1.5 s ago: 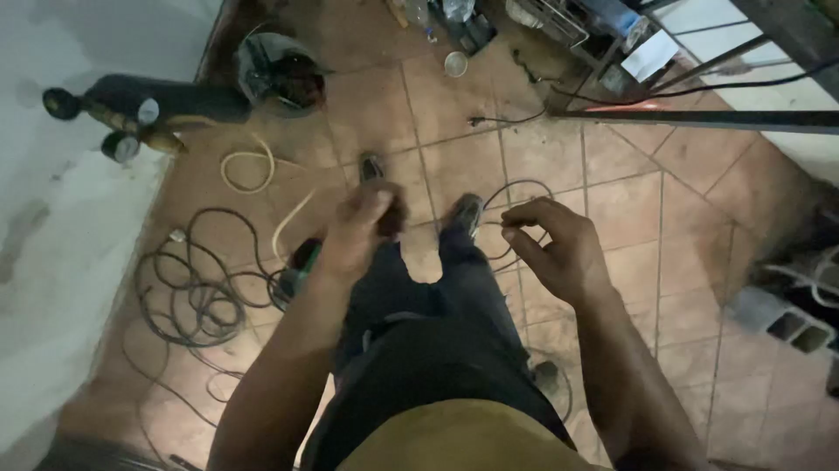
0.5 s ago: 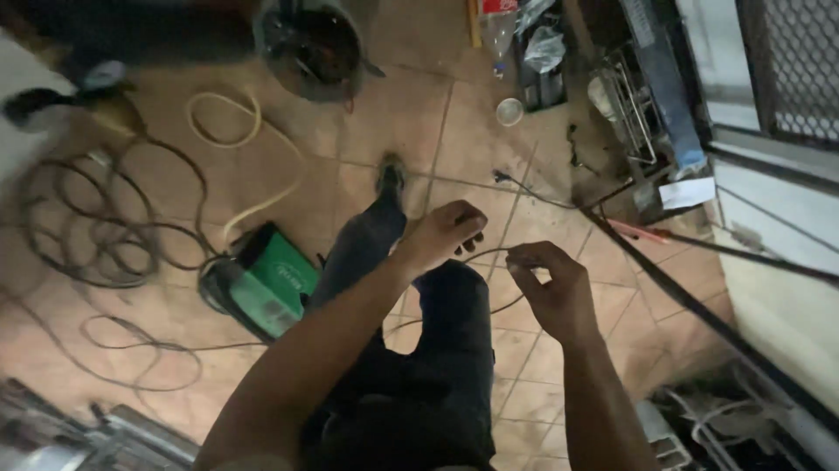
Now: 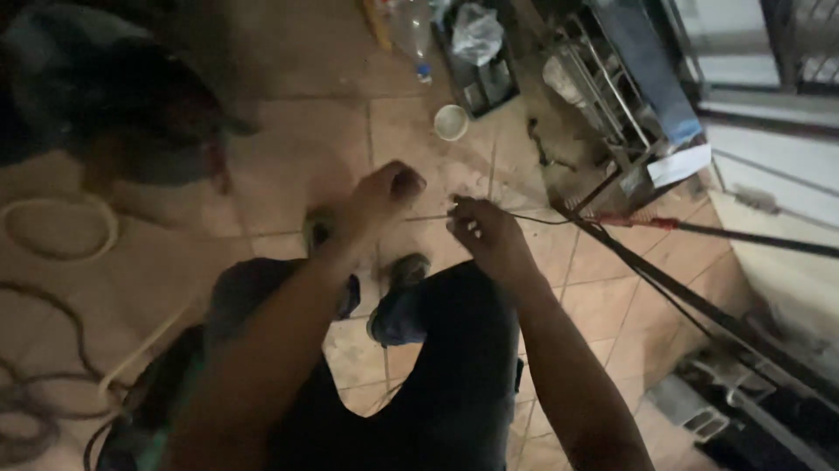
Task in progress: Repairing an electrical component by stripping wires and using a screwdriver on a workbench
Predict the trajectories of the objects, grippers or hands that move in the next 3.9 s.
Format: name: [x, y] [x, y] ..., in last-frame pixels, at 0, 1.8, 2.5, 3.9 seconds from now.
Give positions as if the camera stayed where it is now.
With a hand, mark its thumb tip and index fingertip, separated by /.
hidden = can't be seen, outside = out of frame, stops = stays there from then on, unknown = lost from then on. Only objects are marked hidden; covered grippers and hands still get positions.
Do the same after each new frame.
left hand: [424, 179]/[421, 178] [359, 173]/[363, 168] [393, 181]/[397, 181] [340, 214]/[340, 213]
right hand: [453, 221]/[454, 209] outside/[452, 11] [450, 170]/[458, 163] [416, 60]/[403, 48]

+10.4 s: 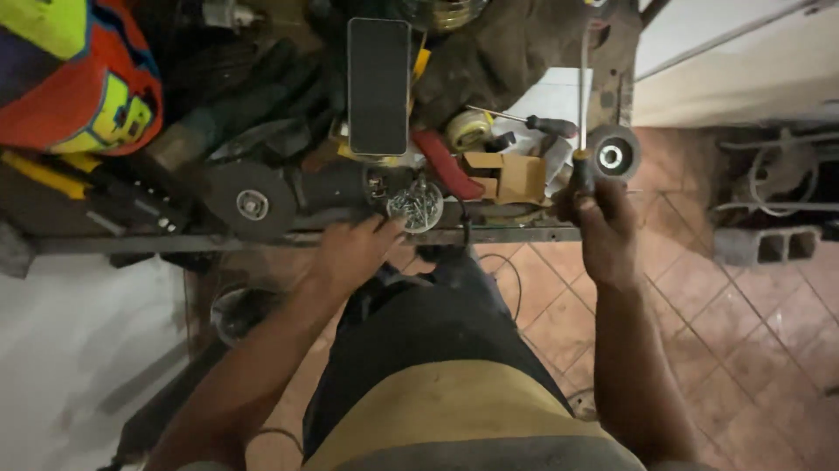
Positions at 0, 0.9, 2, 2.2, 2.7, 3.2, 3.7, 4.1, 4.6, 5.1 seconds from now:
angle grinder with cutting disc: [299, 196] [299, 196] [302, 188] [300, 193] [327, 182] [330, 182] [329, 177] [324, 169] [328, 183] [328, 184]
long black and yellow screwdriver: [582, 150] [629, 124] [663, 148] [581, 212] [516, 270] [533, 264] [520, 75] [440, 95] stops
black screwdriver with red cap: [531, 122] [531, 122] [531, 122] [531, 122] [531, 122] [531, 122] [525, 119] [529, 136] [584, 171] [474, 245]
round white tub of screws: [414, 204] [427, 237] [568, 77] [568, 77] [568, 77] [568, 77] [568, 77] [568, 77] hidden hidden
left hand: [397, 235]/[391, 224] [430, 273]/[418, 262] [420, 217]/[411, 176] [399, 227]/[408, 180] [408, 239]/[415, 209] [445, 248]/[452, 209] [451, 96]/[438, 103] [427, 189]/[426, 170] [421, 242]/[424, 211] [430, 241]/[432, 207]
right hand: [584, 194]/[581, 182] [644, 162]/[641, 148] [738, 154]/[731, 148] [664, 219]/[666, 203] [561, 292]/[580, 281] [600, 276]/[594, 270] [540, 131]/[544, 117] [554, 135]/[568, 120] [571, 183]/[590, 164] [479, 246]/[477, 251]

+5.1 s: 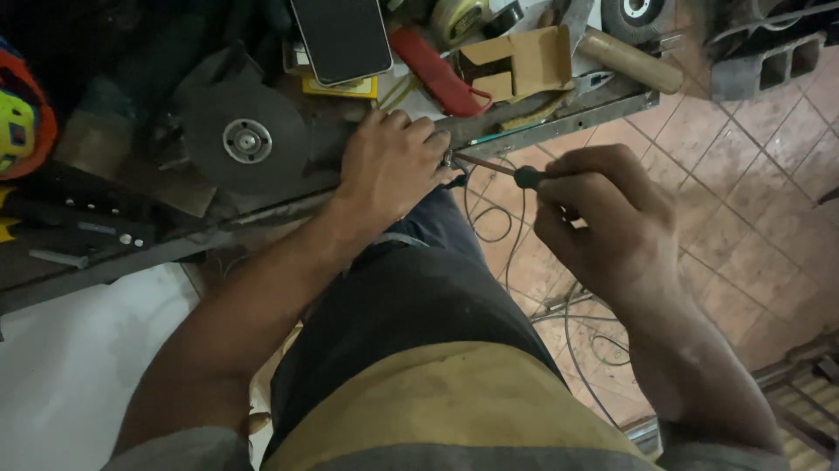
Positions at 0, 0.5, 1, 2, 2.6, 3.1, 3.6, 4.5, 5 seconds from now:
black screwdriver with red cap: [527, 177] [506, 160] [488, 156] [494, 166] [495, 149] [499, 156] [499, 153] [499, 158] [545, 190]
left hand: [452, 177]/[443, 135] [453, 175]/[439, 136] [453, 176]/[440, 134] [454, 177]/[435, 135] [462, 159]/[470, 141] [462, 161]/[448, 153] [463, 163]/[456, 151] [474, 169]/[458, 147] [454, 160]/[446, 140]
right hand: [543, 180]/[546, 189] [514, 162]/[530, 163] [492, 155]/[519, 143] [513, 197]/[505, 153] [466, 191]/[510, 126] [487, 183]/[480, 110] [476, 191]/[499, 124] [491, 165]/[518, 121] [567, 192]/[568, 181]

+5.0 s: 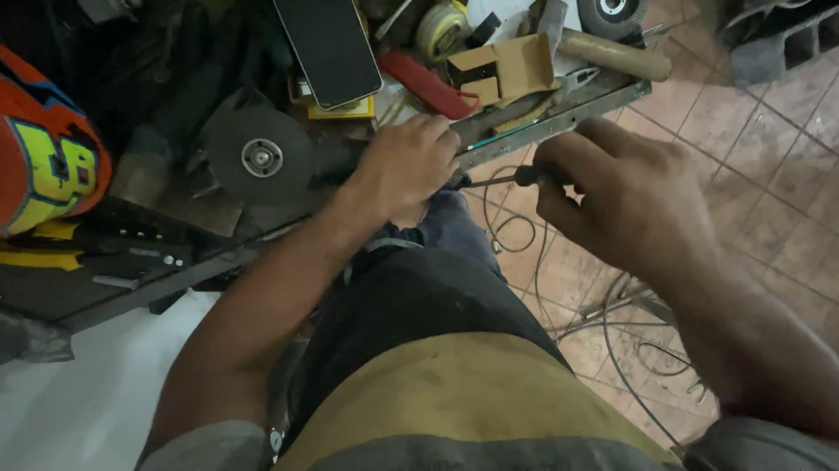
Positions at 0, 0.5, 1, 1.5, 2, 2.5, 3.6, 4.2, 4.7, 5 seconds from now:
angle grinder with cutting disc: [324, 161] [327, 160] [332, 154] [332, 154] [323, 165] [321, 159] [326, 168] [326, 173] [264, 203] [286, 187]
black screwdriver with red cap: [527, 175] [570, 180] [666, 132] [662, 117] [532, 174] [505, 173] [498, 166] [485, 175] hidden hidden
left hand: [455, 164]/[445, 147] [443, 177]/[456, 149] outside [516, 21]/[512, 14] [458, 178]/[450, 147] [444, 165]/[445, 156] [448, 172]/[444, 153] [445, 170]/[445, 155] [403, 173]/[398, 170] [416, 163]/[418, 159]
right hand: [549, 175]/[548, 165] [604, 182]/[605, 169] [702, 137]/[706, 123] [688, 117]/[693, 92] [555, 172]/[571, 152] [528, 172]/[546, 156] [483, 182]/[528, 138] [508, 201]/[490, 166] [475, 188]/[488, 159] [488, 183]/[478, 177]

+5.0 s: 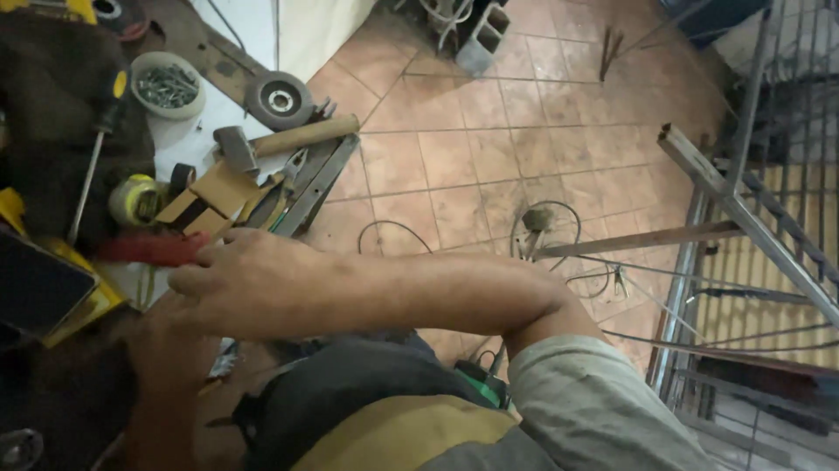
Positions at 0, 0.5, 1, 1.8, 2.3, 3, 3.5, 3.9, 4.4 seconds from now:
angle grinder with cutting disc: [72, 425] [63, 420] [68, 425] [93, 396] [81, 393] hidden hidden hidden hidden
black screwdriver with red cap: hidden hidden hidden [202, 297] [285, 254] [466, 294] [457, 325] [427, 317] [427, 300]
small black electrical switch: hidden hidden hidden [240, 327] [235, 308] [398, 276] [360, 322] hidden hidden
left hand: [209, 307]/[207, 304] [207, 326]/[210, 310] [208, 326]/[213, 324] [239, 287]/[215, 278] [253, 303]/[238, 275] [418, 269]/[420, 268] [368, 327]/[363, 327] [374, 336]/[370, 332] [352, 309]/[352, 313]
right hand: [201, 309]/[184, 311] [214, 331]/[178, 323] [215, 328]/[203, 326] [233, 305]/[210, 321] [321, 247]/[301, 241] [474, 309]/[467, 288] [448, 326]/[449, 330] [420, 316]/[419, 318] [418, 299]/[417, 303]

